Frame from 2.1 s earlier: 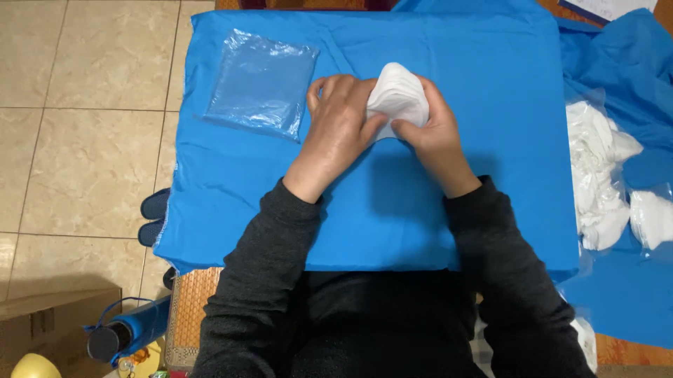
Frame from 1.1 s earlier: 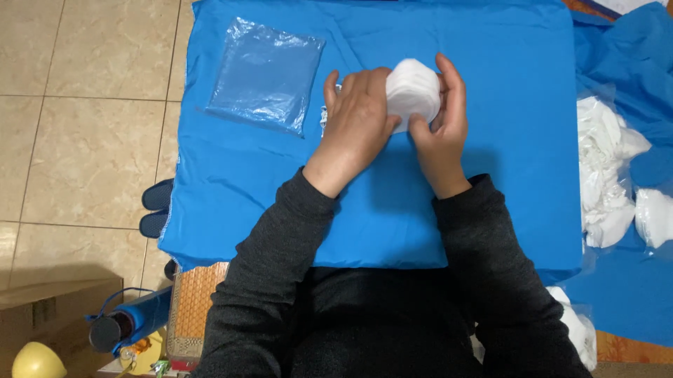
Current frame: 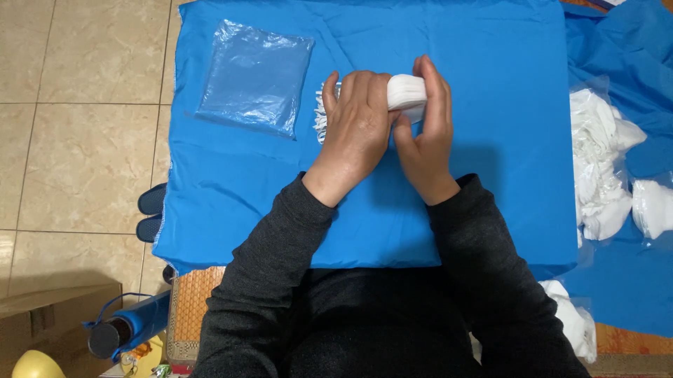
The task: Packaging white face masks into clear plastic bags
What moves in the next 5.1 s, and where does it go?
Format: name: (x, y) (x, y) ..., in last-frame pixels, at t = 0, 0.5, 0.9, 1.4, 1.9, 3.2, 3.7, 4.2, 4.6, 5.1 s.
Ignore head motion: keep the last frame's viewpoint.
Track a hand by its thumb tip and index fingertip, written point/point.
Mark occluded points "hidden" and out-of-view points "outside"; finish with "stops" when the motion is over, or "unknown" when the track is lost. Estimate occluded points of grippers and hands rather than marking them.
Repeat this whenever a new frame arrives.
stack of white face masks: (401, 97) (398, 96) (396, 96) (396, 97) (389, 107) (393, 130) (396, 129) (392, 143) (388, 142) (388, 137)
clear plastic bag: (256, 78) (256, 78) (256, 78) (256, 78) (256, 78) (256, 78) (278, 69) (384, 66) (383, 61) (382, 60)
left hand: (394, 112)/(392, 87) (398, 112)/(388, 83) (393, 116)/(389, 80) (394, 115)/(386, 79) (391, 113)/(381, 85) (273, 96)/(260, 80) (281, 96)/(270, 69) (371, 93)/(367, 72) (377, 83)/(366, 69) (365, 89)/(362, 72)
right hand: (404, 112)/(425, 64) (399, 114)/(431, 61) (401, 115)/(416, 65) (410, 123)/(444, 57) (424, 98)/(434, 59) (410, 119)/(406, 79) (414, 117)/(406, 88) (415, 127)/(402, 103) (407, 125)/(394, 104) (406, 120)/(392, 99)

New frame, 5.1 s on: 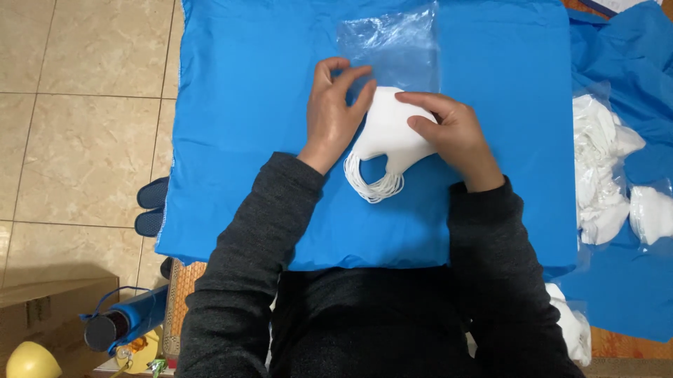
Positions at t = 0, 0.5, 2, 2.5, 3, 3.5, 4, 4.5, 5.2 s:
stack of white face masks: (392, 134) (381, 128) (374, 117) (368, 113) (371, 105) (382, 92) (389, 68) (375, 52) (386, 62)
clear plastic bag: (389, 57) (376, 51) (382, 50) (376, 52) (381, 48) (384, 50) (383, 62) (371, 62) (380, 68)
left hand: (371, 86)/(369, 69) (356, 89)/(359, 70) (364, 106)/(360, 96) (359, 104)/(363, 102) (354, 93)/(363, 101) (363, 104)/(366, 78) (368, 128)/(377, 93) (366, 129)/(377, 88) (357, 109)/(363, 63)
right hand: (412, 118)/(398, 96) (404, 114)/(402, 95) (382, 168)/(388, 92) (388, 112)/(385, 87) (405, 94)/(393, 77) (416, 97)/(391, 68) (399, 96)/(377, 48) (383, 83)/(362, 33) (384, 95)/(380, 65)

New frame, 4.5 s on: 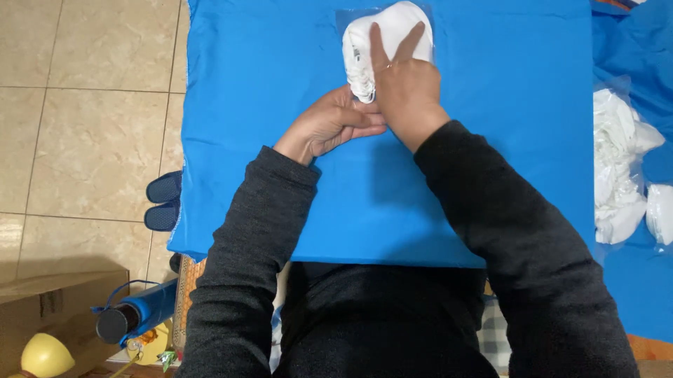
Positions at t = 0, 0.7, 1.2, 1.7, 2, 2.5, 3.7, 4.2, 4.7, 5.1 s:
stack of white face masks: (388, 44) (403, 54) (402, 60) (406, 60) (405, 59) (405, 60) (401, 76) (493, 79) outside (642, 297)
clear plastic bag: (386, 55) (397, 60) (399, 64) (403, 69) (403, 69) (402, 60) (400, 74) (485, 76) outside (646, 294)
left hand: (379, 124)/(390, 81) (369, 104)/(376, 55) (362, 93)/(367, 61) (371, 106)/(364, 90) (368, 110)/(365, 96) (377, 103)/(368, 97) (378, 105)/(371, 89) (404, 125)/(419, 95) (413, 99)/(422, 80) (419, 98)/(426, 82)
right hand: (396, 77)/(375, 24) (397, 89)/(394, 57) (382, 125)/(374, 117) (419, 131)/(400, 121) (441, 144)/(415, 116) (437, 87)/(433, 100) (433, 94)/(440, 98) (494, 121)/(491, 98) outside (628, 304)/(653, 287)

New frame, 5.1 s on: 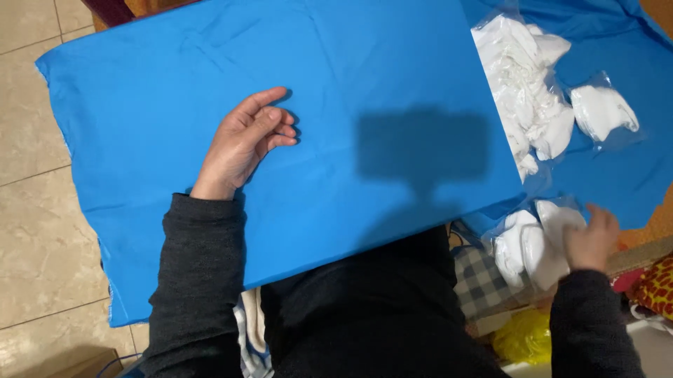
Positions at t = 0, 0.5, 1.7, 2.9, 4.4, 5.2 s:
stack of white face masks: (559, 226) (554, 240) stops
clear plastic bag: (559, 223) (554, 236) stops
stack of white face masks: hidden hidden hidden (151, 141) (123, 134) (285, 60)
clear plastic bag: hidden hidden hidden (203, 122) (75, 109) (124, 118)
left hand: (278, 109)/(287, 89) (276, 111)/(286, 92) (266, 117)/(278, 98) (150, 139)/(180, 104) outside/(6, 78) (203, 131)/(186, 83)
right hand: (569, 225)/(586, 201) (509, 177)/(531, 179) unknown

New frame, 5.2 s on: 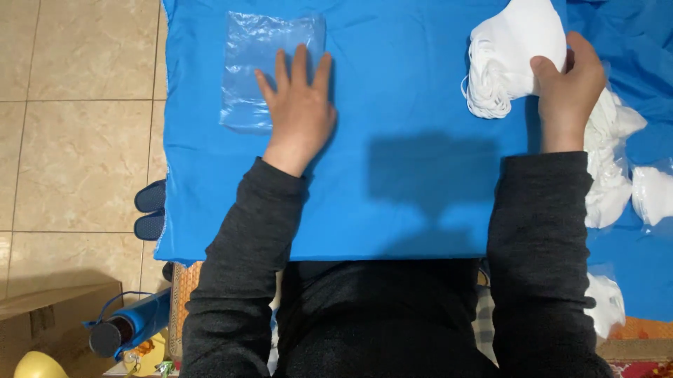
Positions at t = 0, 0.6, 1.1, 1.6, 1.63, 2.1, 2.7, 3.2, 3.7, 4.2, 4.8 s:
stack of white face masks: (513, 55) (532, 57) stops
single white face mask: hidden hidden hidden (525, 40) (525, 40) (535, 37) (530, 27) (411, 67) (404, 77) stops
left hand: (321, 101)/(325, 53) (369, 104)/(383, 90) (365, 105)/(382, 91) (366, 106)/(381, 92) (365, 106)/(381, 92) (367, 106)/(381, 92) (379, 105)/(380, 75) (352, 87)/(353, 57) (345, 84)/(353, 70) (353, 91)/(353, 69) (357, 87)/(354, 67)
right hand: (539, 57)/(571, 31) (539, 58)/(574, 33) (536, 59)/(563, 39) (541, 60)/(560, 51) (544, 59)/(560, 52) (556, 56)/(572, 43) (542, 48)/(555, 53) (436, 85)/(449, 54) (433, 96)/(427, 82) (498, 60)/(493, 47) (543, 62)/(575, 43)

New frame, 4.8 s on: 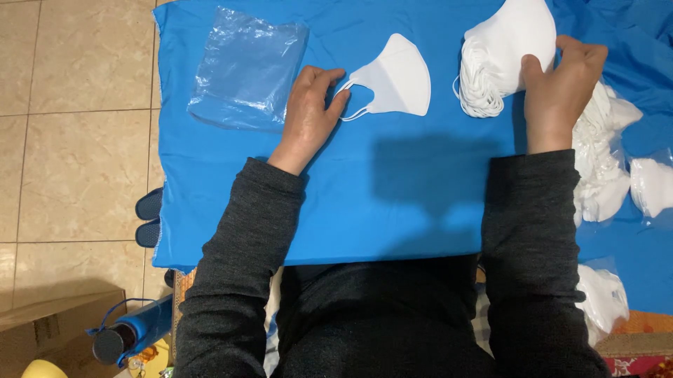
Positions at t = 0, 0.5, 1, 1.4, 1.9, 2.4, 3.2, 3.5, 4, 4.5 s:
single white face mask: (518, 38) (519, 38) (524, 26) (393, 60) (395, 77) (393, 78) (395, 79) (395, 79) (395, 79) hidden
single white face mask: hidden hidden hidden hidden hidden hidden (514, 45) (514, 44) (521, 36) (430, 60)
left hand: (346, 91)/(342, 71) (345, 92)/(342, 71) (349, 88)/(343, 65) (356, 89)/(341, 40) (344, 94)/(347, 70) (346, 97)/(343, 72) (348, 92)/(343, 69) (348, 93)/(344, 70) (348, 92)/(344, 69) (376, 109)/(355, 43)
right hand: (531, 59)/(562, 39) (549, 59)/(562, 25) (557, 38)/(567, 39) (422, 82)/(435, 50) (430, 87)/(426, 68) (428, 91)/(423, 80) (538, 58)/(554, 40) (536, 59)/(548, 47) (547, 54)/(556, 47) (452, 79)/(456, 51)

